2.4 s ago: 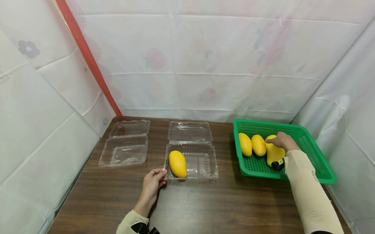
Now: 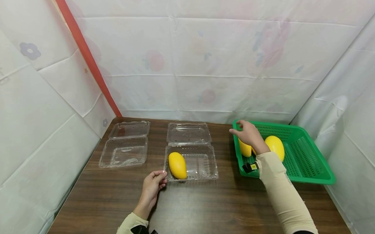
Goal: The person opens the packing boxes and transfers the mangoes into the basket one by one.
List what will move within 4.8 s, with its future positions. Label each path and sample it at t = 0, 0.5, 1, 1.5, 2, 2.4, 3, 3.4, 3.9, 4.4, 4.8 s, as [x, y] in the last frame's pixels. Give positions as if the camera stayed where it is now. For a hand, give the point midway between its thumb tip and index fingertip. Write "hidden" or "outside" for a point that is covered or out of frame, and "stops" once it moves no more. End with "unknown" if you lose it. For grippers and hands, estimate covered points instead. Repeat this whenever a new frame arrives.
right hand: [229, 126] [219, 128] [208, 132] [198, 137] [190, 143] [185, 147] [175, 157] [170, 159] [168, 162] [168, 163] [173, 162]

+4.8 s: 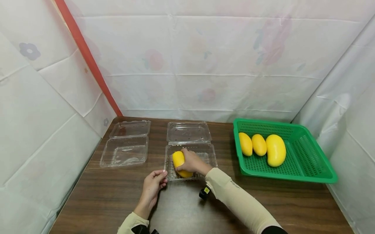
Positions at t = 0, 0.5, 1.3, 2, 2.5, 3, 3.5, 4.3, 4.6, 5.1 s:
yellow mango: [182, 164] [189, 159] [205, 148] [224, 138] [234, 136] [244, 137] [253, 141] [256, 153] [256, 157] [257, 163]
right hand: [173, 161] [180, 155] [198, 142] [217, 132] [227, 130] [238, 131] [245, 136] [247, 150] [247, 156] [248, 162]

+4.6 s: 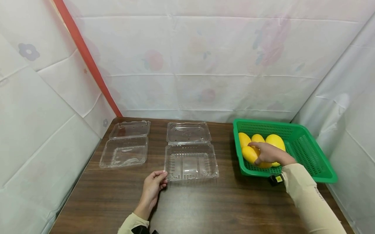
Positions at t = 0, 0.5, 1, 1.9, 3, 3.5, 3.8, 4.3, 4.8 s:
right hand: [247, 156] [248, 162] [248, 163] [243, 153] [224, 145] [212, 157] [211, 162] [210, 166] [210, 165]

